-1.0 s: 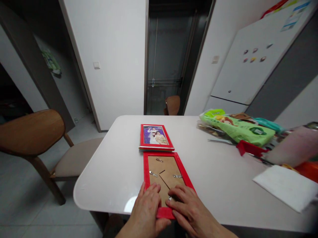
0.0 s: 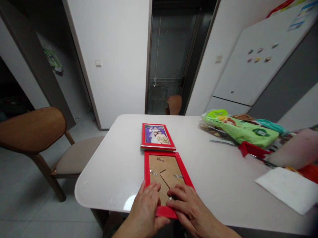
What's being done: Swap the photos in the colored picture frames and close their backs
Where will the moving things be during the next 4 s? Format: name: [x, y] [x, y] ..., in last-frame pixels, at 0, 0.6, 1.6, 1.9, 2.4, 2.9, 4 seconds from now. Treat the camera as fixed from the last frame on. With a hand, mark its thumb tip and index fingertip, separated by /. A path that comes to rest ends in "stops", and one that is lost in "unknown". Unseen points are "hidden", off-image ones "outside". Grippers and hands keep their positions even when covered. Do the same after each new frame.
red picture frame: [167, 181] [167, 184] [167, 186] [166, 187] [167, 187] [171, 176] [179, 190]
left hand: [168, 227]/[163, 206] [166, 228]/[162, 205] [167, 232]/[162, 197] [166, 233]/[162, 198] [168, 212]/[172, 207] unknown
right hand: [176, 210]/[166, 209] [153, 174]/[152, 178] [153, 170]/[152, 173] [159, 158]/[159, 161] [184, 165]/[181, 165] [188, 179]/[180, 169] [210, 196]/[200, 178]

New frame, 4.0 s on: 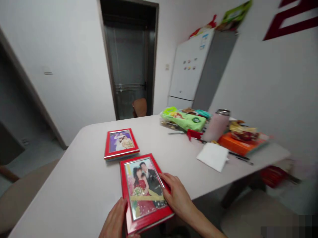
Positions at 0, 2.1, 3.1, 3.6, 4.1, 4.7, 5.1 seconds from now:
red picture frame: [145, 190] [161, 151] stops
red picture frame: [121, 143] [131, 189] [132, 195] [129, 183] [129, 185] [126, 196] [123, 197]
brown backing board with stand: hidden [136, 188] [124, 194] [135, 182] [133, 182] [111, 199] [104, 203]
left hand: [133, 229]/[128, 201] [115, 193]/[109, 179] [112, 201]/[107, 182] unknown

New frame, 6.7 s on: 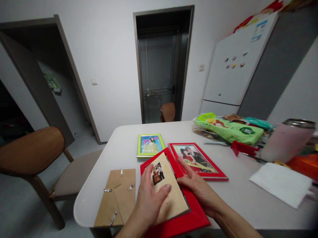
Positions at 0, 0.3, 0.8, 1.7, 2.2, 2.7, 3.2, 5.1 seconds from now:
red picture frame: [174, 195] [170, 193] [162, 193] [157, 195] stops
brown backing board with stand: [117, 196] [117, 196] [117, 196] [117, 196] [117, 196] [117, 196] [117, 196] [110, 196]
purple wedding photo with paper insert: [165, 187] [163, 186] [135, 188] [135, 187] [153, 182] [167, 192] [164, 191] [157, 190]
left hand: [164, 186]/[152, 165] [170, 186]/[158, 159] [128, 181]/[121, 163] [142, 217]/[143, 188] [140, 191]/[133, 175] [159, 224]/[159, 197] [163, 211]/[161, 193] [107, 228]/[104, 203]
right hand: [177, 179]/[178, 160] [172, 171]/[173, 158] [176, 182]/[176, 169] [140, 180]/[136, 172] [165, 175]/[161, 167] [174, 179]/[166, 170] [171, 178]/[173, 176] [118, 222]/[116, 196]

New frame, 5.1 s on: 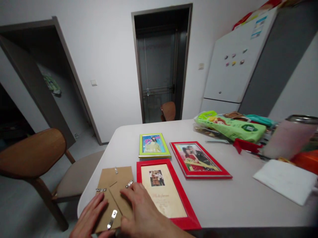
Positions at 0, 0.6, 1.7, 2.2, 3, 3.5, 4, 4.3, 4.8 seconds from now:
red picture frame: [163, 192] [159, 187] [178, 178] [175, 178] [158, 188] [157, 190] [158, 191] [160, 190] [162, 192]
brown backing board with stand: [114, 197] [157, 184] [182, 175] [182, 176] [156, 185] [152, 187] [153, 190] [155, 188] [161, 191]
left hand: [112, 229]/[109, 203] [157, 214]/[156, 197] unknown
right hand: [124, 223]/[121, 197] [175, 207]/[164, 191] [169, 207]/[162, 203] [166, 210]/[163, 209] [167, 199]/[161, 199] [145, 181]/[144, 186] [149, 171]/[148, 173] [152, 164]/[154, 166] [176, 170]/[172, 170]

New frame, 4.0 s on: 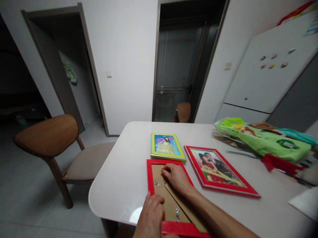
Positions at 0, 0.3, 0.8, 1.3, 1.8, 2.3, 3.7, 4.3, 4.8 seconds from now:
red picture frame: [172, 194] [173, 193] [175, 196] [194, 178] [218, 163] [218, 166] stops
green picture frame: [167, 146] [167, 146] [167, 146] [167, 146] [167, 146] [168, 146] [174, 198] stops
purple wedding photo with paper insert: hidden hidden hidden [198, 178] [218, 161] [218, 165] stops
left hand: outside/[167, 219] outside/[168, 219] outside/[182, 219] unknown
right hand: [162, 172]/[161, 174] [165, 164]/[166, 166] [195, 176]/[190, 175] [219, 183]/[202, 180] [233, 159]/[227, 154] [195, 166]/[188, 162] [185, 200]/[175, 189] [180, 185]/[174, 186] [159, 182]/[161, 186]

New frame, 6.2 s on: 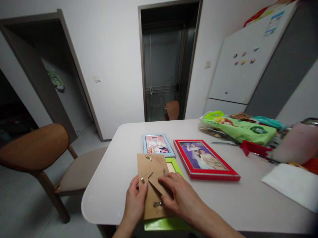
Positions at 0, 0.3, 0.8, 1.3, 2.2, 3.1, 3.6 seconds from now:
green picture frame: [171, 198] [169, 193] [174, 192] [171, 190] [171, 194] stops
brown backing board with stand: [156, 185] [129, 189] [127, 191] [114, 194] stops
yellow-dress photo with paper insert: hidden [167, 189] [173, 189] [148, 186] [142, 193] [164, 182] [170, 189]
left hand: [148, 182]/[146, 176] [122, 183]/[123, 182] [127, 185]/[122, 173] [149, 175]/[145, 156] [132, 206]/[132, 184] [147, 189]/[142, 175] [160, 221]/[157, 193]
right hand: [164, 194]/[157, 183] [179, 184]/[178, 173] [186, 180]/[183, 164] [182, 179]/[182, 162] [171, 182]/[169, 174] [175, 174]/[170, 164] [179, 173]/[171, 168]

